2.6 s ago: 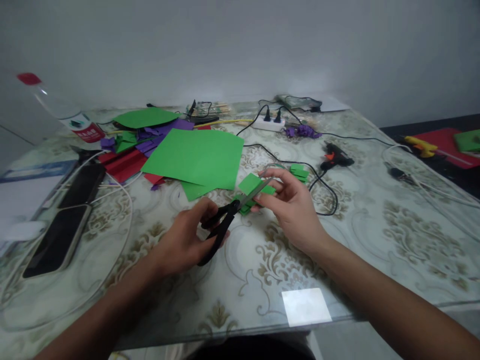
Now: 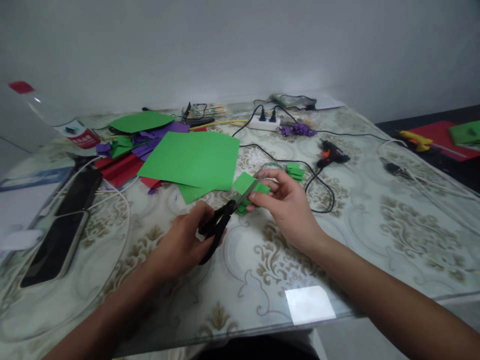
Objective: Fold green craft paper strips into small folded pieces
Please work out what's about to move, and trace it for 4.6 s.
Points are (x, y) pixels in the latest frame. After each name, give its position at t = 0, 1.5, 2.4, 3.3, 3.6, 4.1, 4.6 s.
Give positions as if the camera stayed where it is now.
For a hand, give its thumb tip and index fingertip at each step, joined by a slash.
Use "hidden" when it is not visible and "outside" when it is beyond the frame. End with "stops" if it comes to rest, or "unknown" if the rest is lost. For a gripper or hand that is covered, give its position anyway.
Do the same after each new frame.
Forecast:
black-handled scissors: (229, 209) (229, 208) (206, 200) stops
small pleated green paper piece: (251, 188) (251, 190) (240, 201) (233, 233) (226, 229) stops
left hand: (220, 228)/(213, 226) (220, 227)/(211, 227) (194, 212)/(191, 210) (225, 232)/(223, 232) (222, 229)/(220, 232) (222, 226)/(220, 226) (219, 224)/(222, 224)
right hand: (247, 194)/(259, 179) (252, 187)/(257, 186) (240, 197)/(237, 191) (224, 221)/(223, 227) (226, 214)/(226, 218) (225, 228)/(229, 225) (234, 221)/(226, 220)

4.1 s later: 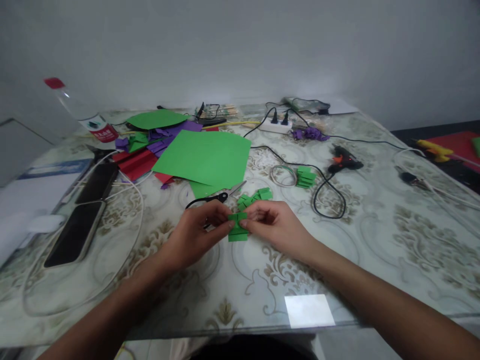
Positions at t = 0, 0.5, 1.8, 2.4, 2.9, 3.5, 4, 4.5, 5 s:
right hand: (237, 226)/(241, 223) (246, 219)/(240, 218) (237, 218)/(238, 217) (238, 220)/(237, 220) (237, 221)/(238, 222) (237, 227)/(238, 229) (241, 223)/(243, 225) (236, 243)/(236, 227) (237, 232)/(235, 227)

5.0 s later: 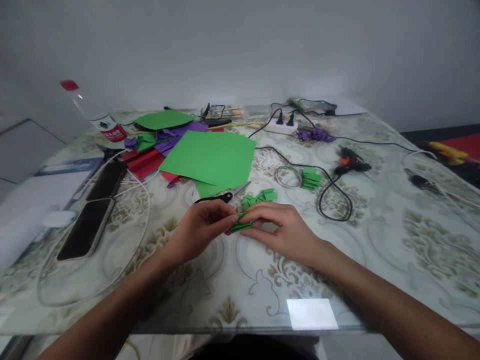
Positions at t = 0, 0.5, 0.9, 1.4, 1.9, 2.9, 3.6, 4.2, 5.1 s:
small pleated green paper piece: (241, 224) (245, 216) (243, 218) (241, 219) (245, 219) (244, 215) (242, 214) (244, 218) (243, 224)
left hand: (239, 217)/(238, 222) (240, 221)/(241, 218) (239, 223)/(240, 219) (243, 226)/(242, 216) (243, 225)/(242, 225) (239, 216)/(238, 213) (239, 216)/(239, 222) (236, 219)/(232, 230) (236, 216)/(233, 227)
right hand: (242, 231)/(240, 226) (244, 221)/(245, 212) (246, 220)/(246, 218) (250, 218)/(248, 223) (251, 220)/(250, 227) (245, 221)/(243, 222) (245, 219)/(243, 223) (240, 224)/(245, 233) (237, 226)/(248, 240)

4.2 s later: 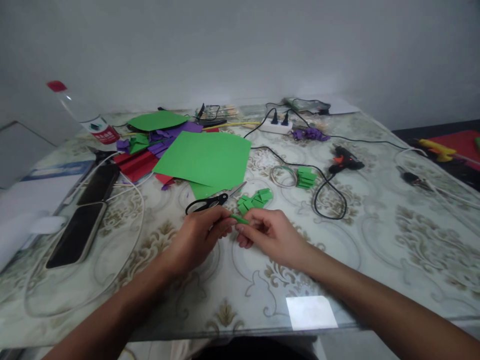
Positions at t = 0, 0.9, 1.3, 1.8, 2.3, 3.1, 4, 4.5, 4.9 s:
left hand: (231, 220)/(227, 232) (231, 218)/(229, 228) (231, 213)/(227, 225) (234, 218)/(235, 216) (238, 223)/(238, 210) (237, 224)/(236, 214) (236, 224)/(232, 221) (238, 228)/(234, 233) (239, 227)/(233, 235)
right hand: (235, 225)/(240, 234) (232, 228)/(243, 241) (236, 230)/(235, 218) (240, 223)/(240, 219) (240, 219)/(244, 205) (237, 223)/(239, 212) (239, 222)/(241, 214) (237, 225)/(238, 220) (235, 225)/(238, 221)

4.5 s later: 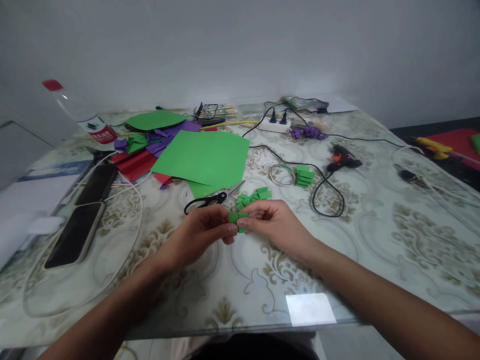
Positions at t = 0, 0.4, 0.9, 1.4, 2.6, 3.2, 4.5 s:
small pleated green paper piece: (237, 219) (237, 221) (236, 222) (235, 219) (232, 225) (229, 223) (264, 178)
left hand: (237, 227)/(232, 231) (237, 225)/(232, 233) (233, 230)/(225, 237) (233, 219)/(229, 225) (230, 215)/(230, 221) (223, 209)/(222, 218) (232, 218)/(227, 230)
right hand: (235, 223)/(236, 219) (234, 223)/(236, 220) (237, 224)/(239, 224) (236, 223)/(245, 235) (238, 219)/(236, 230) (238, 220)/(239, 234) (263, 183)/(265, 181)

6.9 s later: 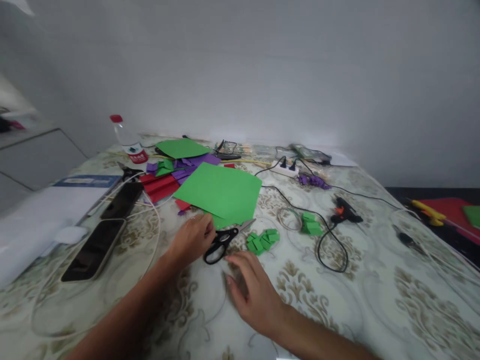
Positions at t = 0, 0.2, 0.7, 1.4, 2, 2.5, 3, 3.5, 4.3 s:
large green paper sheet: (221, 191) (221, 191) (224, 191) (224, 192) (224, 198) (208, 216) (259, 265) (246, 248) (252, 250)
left hand: (219, 227)/(217, 217) (216, 223)/(215, 213) (216, 219)/(213, 207) (217, 217)/(214, 206) (200, 207)/(195, 191) (229, 257)/(240, 240) unknown
right hand: (234, 275)/(226, 257) (233, 274)/(225, 261) (234, 275)/(223, 271) (224, 273)/(223, 257) (225, 275)/(223, 259) (253, 278)/(256, 229) (281, 250)/(274, 243) (274, 250)/(270, 244) (286, 255)/(280, 239)

